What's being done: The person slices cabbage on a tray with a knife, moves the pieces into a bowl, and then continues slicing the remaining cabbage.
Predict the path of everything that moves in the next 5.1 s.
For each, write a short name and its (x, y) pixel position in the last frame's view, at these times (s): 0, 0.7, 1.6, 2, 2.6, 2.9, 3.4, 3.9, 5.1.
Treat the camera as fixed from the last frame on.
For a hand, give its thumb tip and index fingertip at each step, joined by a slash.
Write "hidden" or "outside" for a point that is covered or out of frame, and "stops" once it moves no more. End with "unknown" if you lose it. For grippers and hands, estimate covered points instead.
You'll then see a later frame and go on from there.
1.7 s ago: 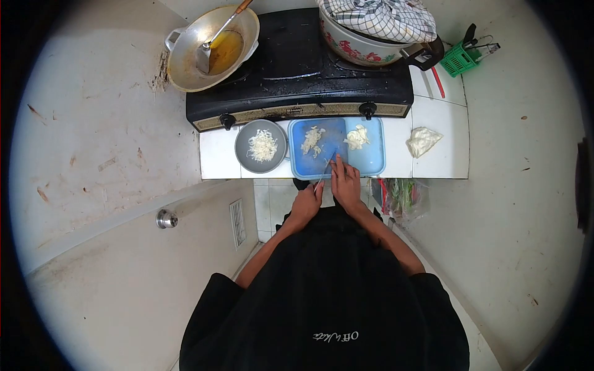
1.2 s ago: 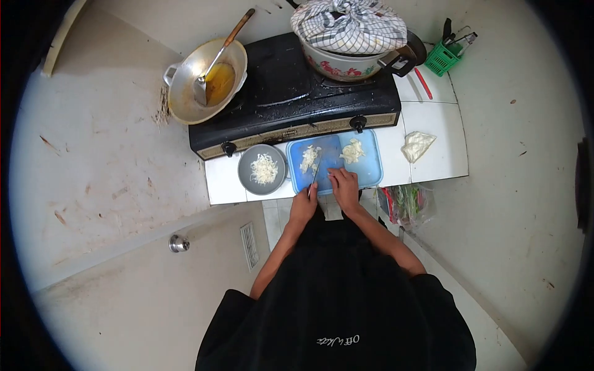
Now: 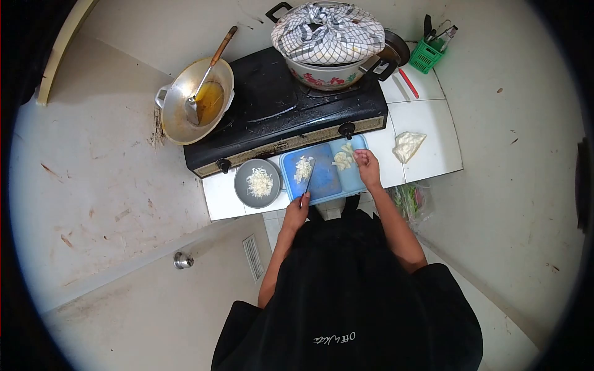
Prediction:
small kitchen knife: (309, 181) (306, 187) (308, 184) (300, 185) (299, 192) (300, 192) (300, 193) (302, 193) (308, 189)
small white cabbage piece: hidden hidden hidden (335, 163) (317, 173) (319, 173) (318, 176) (320, 173) (317, 178)
right hand: (355, 154)/(356, 152) (349, 166)/(349, 152) (350, 168)/(360, 141) (334, 172)/(336, 154) (321, 179)/(321, 168) (318, 175)/(321, 171) (317, 178)/(318, 172) (318, 175)/(319, 169) (320, 182)/(317, 176)

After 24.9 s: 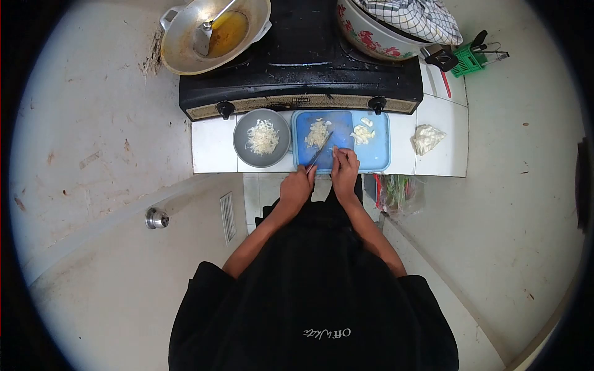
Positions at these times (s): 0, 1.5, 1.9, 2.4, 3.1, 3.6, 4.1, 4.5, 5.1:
small kitchen knife: (317, 153) (324, 155) stops
left hand: (314, 170)/(301, 175) (320, 168)/(309, 174) (324, 173)/(312, 179) (326, 171)/(314, 176) (325, 173)/(313, 179) (324, 169)/(311, 174) (326, 173)/(314, 179) (326, 172)/(314, 178) (322, 171)/(309, 176)

